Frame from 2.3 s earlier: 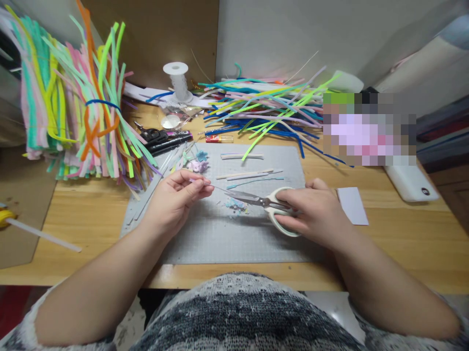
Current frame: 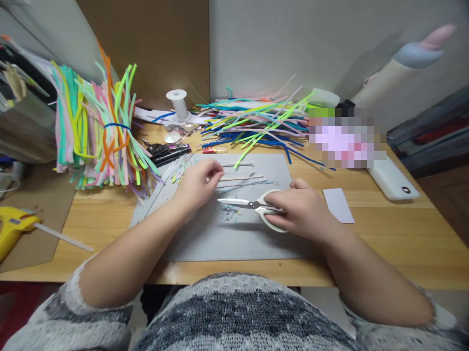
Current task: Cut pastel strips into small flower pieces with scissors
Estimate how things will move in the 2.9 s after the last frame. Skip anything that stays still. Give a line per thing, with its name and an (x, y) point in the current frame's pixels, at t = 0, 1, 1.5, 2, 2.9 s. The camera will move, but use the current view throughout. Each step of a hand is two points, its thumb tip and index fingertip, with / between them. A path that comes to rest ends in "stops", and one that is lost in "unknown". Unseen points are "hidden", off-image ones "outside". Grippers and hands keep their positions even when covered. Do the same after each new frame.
white-handled scissors: (256, 205) (254, 196) stops
pale lavender pipe cleaner strip: (234, 167) (213, 184) stops
left hand: (222, 174)/(222, 175) (192, 181)/(191, 180) stops
right hand: (266, 212)/(272, 211) (261, 206)/(264, 195) (261, 207)/(263, 196) (261, 206)/(263, 195) (260, 208)/(263, 200)

